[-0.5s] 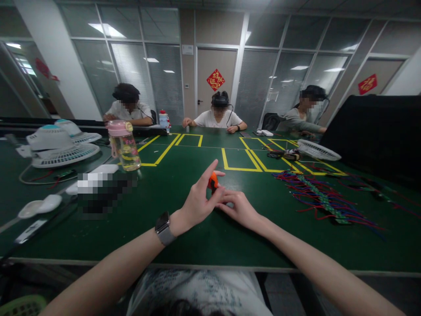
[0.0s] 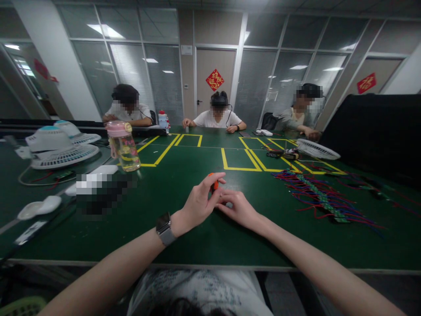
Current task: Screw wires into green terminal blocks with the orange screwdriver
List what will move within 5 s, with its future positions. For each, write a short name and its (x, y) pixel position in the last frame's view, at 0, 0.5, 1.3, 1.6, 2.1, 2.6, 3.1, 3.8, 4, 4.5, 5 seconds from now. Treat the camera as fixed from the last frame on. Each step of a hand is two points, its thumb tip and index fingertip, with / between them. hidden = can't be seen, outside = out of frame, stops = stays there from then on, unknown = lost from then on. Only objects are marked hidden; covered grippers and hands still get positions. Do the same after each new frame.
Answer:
left hand: (219, 191)/(222, 173) (220, 189)/(222, 166) (218, 184)/(217, 162) (217, 184)/(215, 161) (219, 185)/(220, 168) (216, 183)/(217, 166) stops

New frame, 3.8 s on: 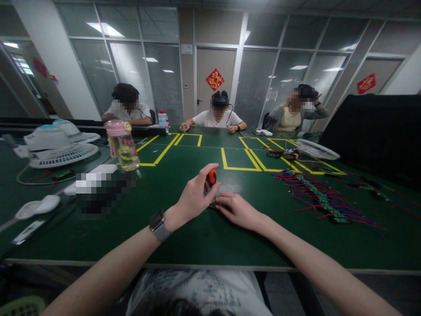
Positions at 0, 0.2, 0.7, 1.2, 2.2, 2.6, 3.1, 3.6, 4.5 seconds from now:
left hand: (217, 185)/(216, 165) (216, 185)/(216, 165) (216, 185)/(216, 164) (217, 187)/(217, 164) (208, 171)/(212, 159) (226, 173)/(230, 170) (220, 167)/(223, 165) (217, 167)/(221, 163) (214, 163)/(220, 159)

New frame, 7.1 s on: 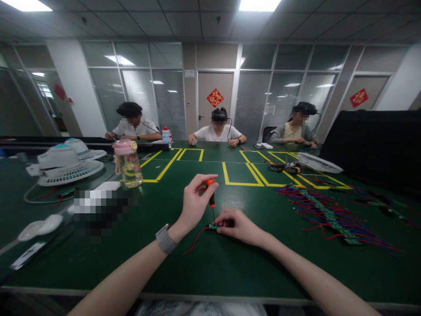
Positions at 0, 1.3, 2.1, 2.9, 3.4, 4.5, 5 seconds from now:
left hand: (217, 183)/(218, 177) (208, 180)/(216, 175) (217, 185)/(219, 180) (214, 186)/(221, 184) (217, 188)/(221, 180) (210, 185)/(220, 178) (215, 188)/(221, 180)

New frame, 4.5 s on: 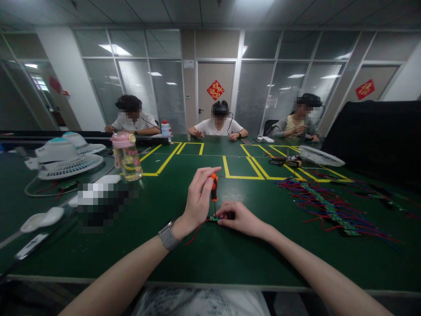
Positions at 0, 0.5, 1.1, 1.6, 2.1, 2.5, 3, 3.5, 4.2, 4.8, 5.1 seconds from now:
left hand: (211, 178)/(221, 170) (216, 180)/(221, 173) (217, 181)/(220, 173) (218, 182)/(221, 175) (218, 181)/(221, 171) (209, 179)/(220, 169) (219, 183)/(220, 178) (215, 180)/(220, 170) (216, 180)/(219, 167) (217, 181)/(220, 171) (212, 180)/(222, 171)

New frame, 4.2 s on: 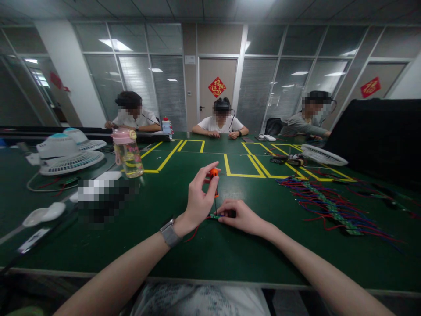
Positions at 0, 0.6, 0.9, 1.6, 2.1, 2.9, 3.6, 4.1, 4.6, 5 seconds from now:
orange and black screwdriver: (216, 186) (216, 188) (215, 188) (214, 186) (212, 188) (205, 192) (209, 192) (212, 185) (210, 184) (208, 181)
left hand: (217, 177)/(220, 165) (218, 179)/(222, 169) (213, 178)/(223, 168) (213, 175)/(220, 163) (211, 180)/(219, 166) (208, 200)/(204, 176) (203, 192)/(213, 176) (213, 183)/(218, 170) (214, 177)/(216, 168) (212, 172)/(212, 164)
right hand: (219, 221)/(215, 217) (219, 220)/(215, 217) (218, 221)/(213, 218) (218, 222)/(213, 218) (214, 222)/(206, 209) (214, 221)/(205, 210) (216, 223)/(204, 209) (213, 223)/(203, 212) (214, 220)/(204, 209) (214, 220)/(205, 210)

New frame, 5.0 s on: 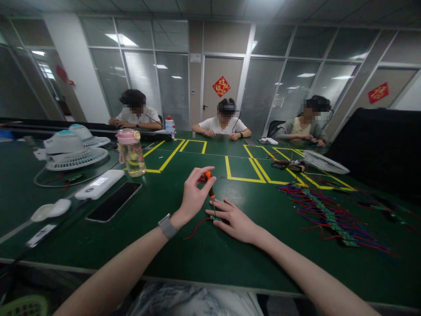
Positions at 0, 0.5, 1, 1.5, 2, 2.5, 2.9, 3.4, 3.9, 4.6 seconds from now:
orange and black screwdriver: (210, 187) (211, 189) (211, 190) (215, 192) (216, 193) (216, 193) (215, 193) (216, 195) (212, 196) (213, 192)
left hand: (213, 178)/(214, 170) (213, 180)/(215, 173) (213, 179)/(216, 172) (220, 185)/(223, 175) (221, 187)/(224, 178) (220, 188)/(225, 178) (215, 187)/(224, 176) (217, 186)/(224, 176) (215, 185)/(221, 180) (209, 182)/(220, 173)
right hand: (214, 224)/(205, 213) (214, 224)/(205, 213) (219, 227)/(213, 218) stops

